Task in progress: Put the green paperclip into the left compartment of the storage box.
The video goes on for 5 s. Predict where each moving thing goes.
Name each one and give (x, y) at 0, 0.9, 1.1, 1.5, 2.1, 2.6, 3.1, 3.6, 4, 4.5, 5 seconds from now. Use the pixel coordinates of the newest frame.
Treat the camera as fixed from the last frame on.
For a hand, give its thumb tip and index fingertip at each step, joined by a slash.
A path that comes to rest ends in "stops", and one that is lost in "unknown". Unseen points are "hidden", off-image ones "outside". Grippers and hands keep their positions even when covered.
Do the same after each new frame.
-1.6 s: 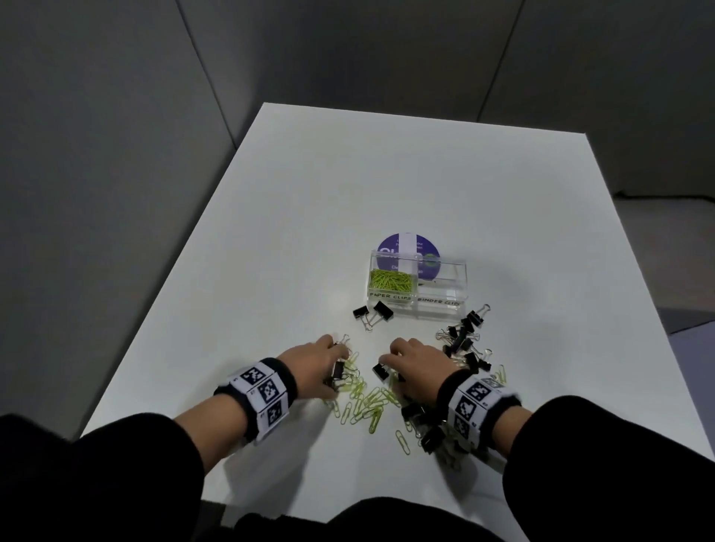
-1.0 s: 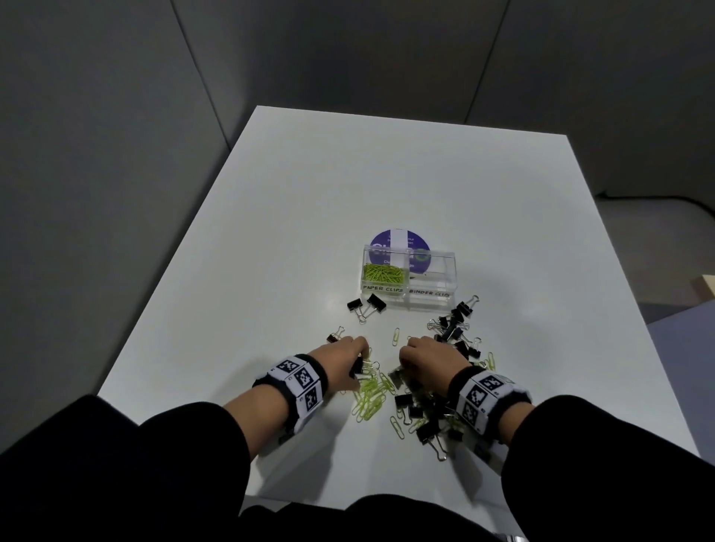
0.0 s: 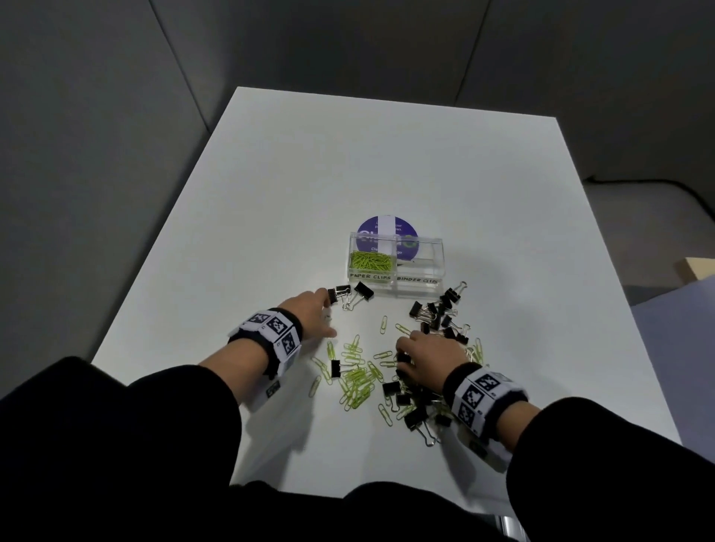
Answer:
black binder clip: (335, 368) (335, 368) (335, 368) (339, 383) (347, 335) (352, 313) stops
bunch of green paperclips: hidden hidden hidden hidden hidden (357, 376) (358, 374) (355, 370) (355, 364) (360, 355) (347, 346)
bunch of green paperclips: hidden hidden hidden hidden hidden (375, 369) (378, 369) (370, 366) (370, 362) (378, 355) (390, 337)
left hand: (336, 329)/(328, 306) (359, 304)/(358, 291) (356, 358)/(344, 350) (342, 376)/(345, 365) (357, 340)/(357, 323) (312, 380)/(327, 352) (366, 401)/(361, 339) (356, 387)/(355, 342) (352, 367)/(350, 351) (348, 353)/(349, 347) (348, 341)/(353, 336)
right hand: (395, 358)/(399, 345) (409, 359)/(391, 349) (408, 359)/(397, 350) (419, 304)/(421, 303) (400, 319)/(390, 301) (399, 374)/(388, 363) (384, 377)/(379, 350) (374, 375)/(367, 337) (379, 362)/(373, 350) (381, 354)/(380, 347) (389, 337)/(385, 332)

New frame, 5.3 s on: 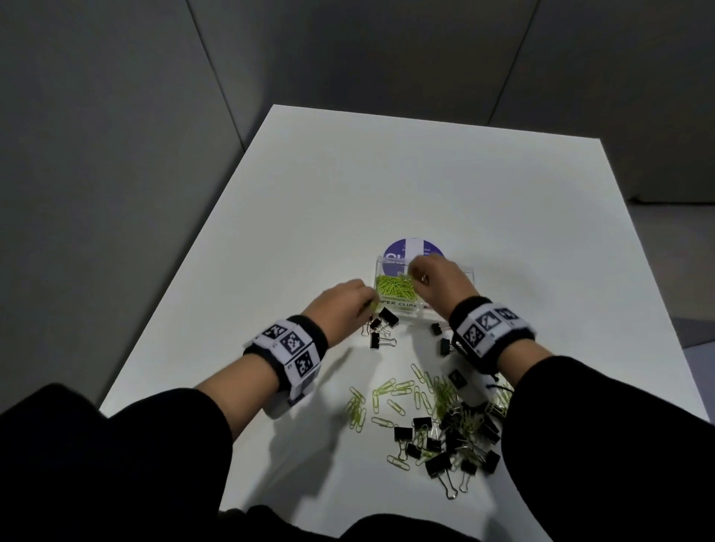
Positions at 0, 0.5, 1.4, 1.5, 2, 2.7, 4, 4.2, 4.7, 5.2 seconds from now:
bunch of green paperclips: (374, 303) (403, 275) hidden hidden hidden hidden hidden hidden hidden hidden
left hand: (376, 300)/(378, 299) (403, 267)/(404, 268) (372, 451)/(389, 438) (374, 452)/(391, 439) (367, 445)/(384, 434) (368, 322)/(370, 317) (390, 410)/(400, 384) (391, 408)/(399, 382) (399, 421)/(411, 376) (426, 417)/(438, 392)
right hand: (413, 277)/(409, 276) (426, 303)/(419, 303) (428, 434)/(421, 414) (427, 428)/(422, 408) (434, 454)/(418, 423) (446, 382)/(440, 378) (492, 421)/(495, 384) (467, 418)/(466, 385) (466, 441)/(474, 416) (474, 452)/(479, 437)

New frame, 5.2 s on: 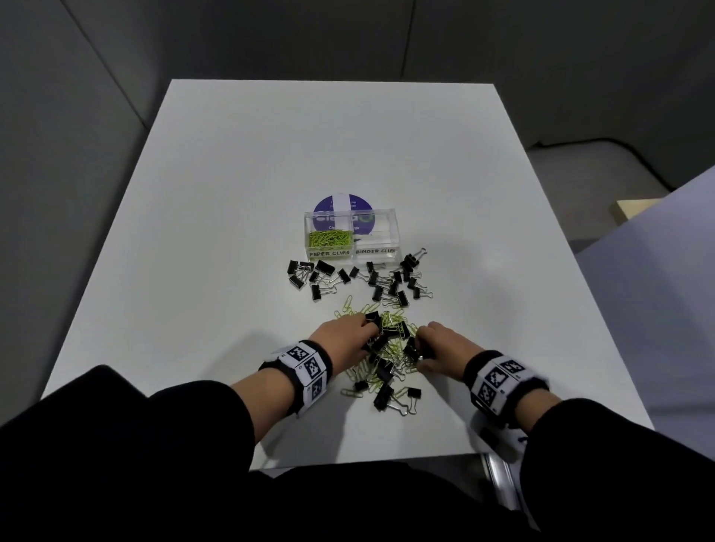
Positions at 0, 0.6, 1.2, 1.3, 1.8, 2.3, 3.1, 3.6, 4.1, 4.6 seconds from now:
large black binder clip: (383, 398) (383, 398) (383, 398) (383, 398) (383, 398) (384, 394) (325, 306) (330, 281) stops
black binder clip: (413, 393) (413, 393) (413, 393) (413, 393) (413, 393) (413, 390) (431, 386) (437, 382) (427, 356) hidden
left hand: (371, 344)/(379, 322) (361, 319)/(361, 314) (356, 335)/(360, 316) (362, 350)/(369, 330) (370, 354)/(374, 331) (383, 402)/(395, 368) (333, 317)/(331, 292) (335, 286)/(337, 263) (340, 342)/(344, 330) (327, 318)/(331, 307)
right hand: (416, 364)/(419, 351) (429, 338)/(419, 329) (421, 358)/(415, 344) (419, 356)/(418, 347) (420, 355)/(416, 347) (418, 399)/(403, 380) (421, 399)/(416, 366) (439, 398)/(425, 367) (423, 358)/(426, 353) (384, 281)/(366, 265)

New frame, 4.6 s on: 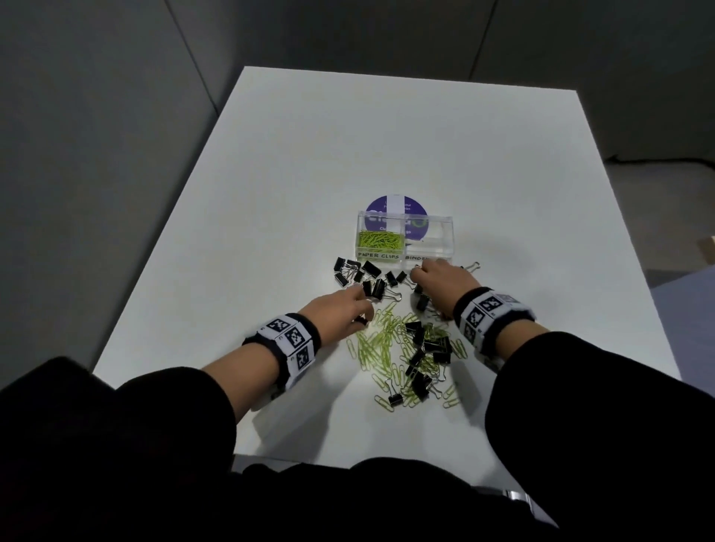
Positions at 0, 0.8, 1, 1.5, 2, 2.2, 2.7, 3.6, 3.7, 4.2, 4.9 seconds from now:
bunch of green paperclips: hidden hidden hidden hidden hidden hidden (355, 346) (365, 357) (362, 356) (370, 359) (374, 348)
left hand: (368, 323)/(373, 312) (381, 365)/(393, 329) (377, 368)/(389, 338) (378, 363)/(385, 349) (358, 380)/(361, 369) (373, 349)/(372, 341) (353, 336)/(360, 318) (362, 359)/(372, 330) (360, 365)/(365, 323) (366, 370)/(383, 334) (368, 344)/(369, 336)
right hand: (430, 293)/(414, 273) (411, 343)/(412, 320) (419, 353)/(422, 328) (406, 361)/(401, 335) (407, 350)/(406, 339) (435, 311)/(435, 307) (406, 338)/(371, 312) (414, 353)/(402, 329) (413, 359)/(399, 326) (402, 364)/(392, 339) (406, 350)/(403, 338)

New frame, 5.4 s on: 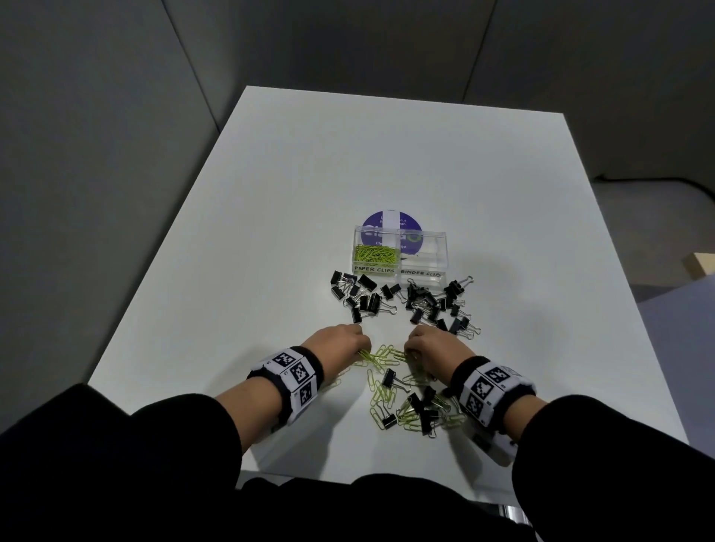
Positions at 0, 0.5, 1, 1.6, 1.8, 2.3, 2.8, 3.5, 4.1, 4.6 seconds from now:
bunch of green paperclips: (366, 355) (369, 296) (369, 236) hidden hidden hidden hidden hidden hidden hidden
bunch of green paperclips: (408, 354) (401, 267) hidden hidden hidden hidden hidden hidden hidden hidden
left hand: (365, 352)/(369, 346) (366, 290)/(371, 285) (367, 230)/(370, 226) (382, 316)/(391, 309) (390, 388)/(402, 367) (398, 374)/(398, 359) (374, 344)/(379, 329) (413, 345)/(429, 329) (430, 355)/(429, 346) (421, 386)/(440, 363)
right hand: (415, 351)/(402, 346) (402, 265)/(393, 262) (398, 251)/(389, 246) (442, 342)/(438, 332) (452, 373)/(449, 349) (426, 368)/(431, 352) (419, 347)/(416, 340) (467, 318)/(464, 316) (442, 359)/(445, 359) (440, 290)/(445, 285)

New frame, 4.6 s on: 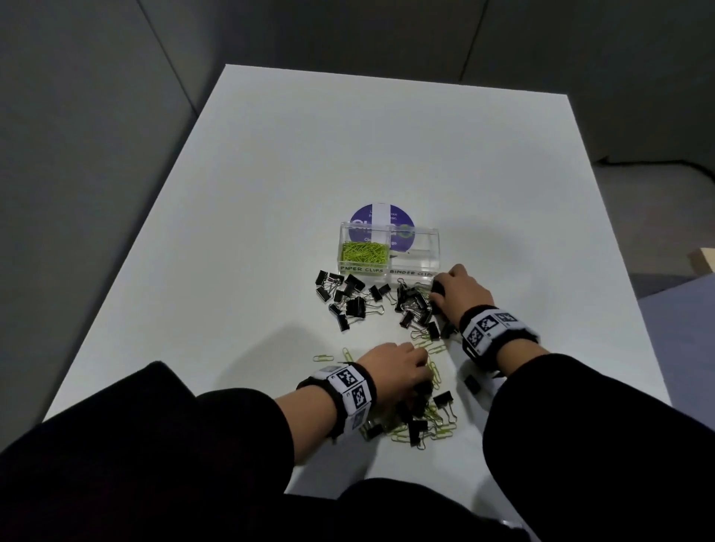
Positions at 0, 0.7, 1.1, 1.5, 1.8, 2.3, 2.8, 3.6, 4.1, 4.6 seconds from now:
left hand: (410, 394)/(430, 369) (421, 381)/(426, 364) (382, 304)/(384, 286) (377, 319)/(382, 311) (349, 376)/(359, 360) (378, 432)/(388, 406) (395, 413)/(394, 391) (409, 397)/(407, 381) (385, 323)/(381, 307) (401, 325)/(414, 301)
right hand: (431, 291)/(437, 284) (447, 297)/(447, 291) (427, 290)/(430, 291) (439, 323)/(442, 327) (431, 351)/(432, 348) (442, 409)/(445, 389) (443, 398)/(451, 392) (418, 429)/(418, 403) (449, 342)/(455, 322) (448, 326)/(447, 309)

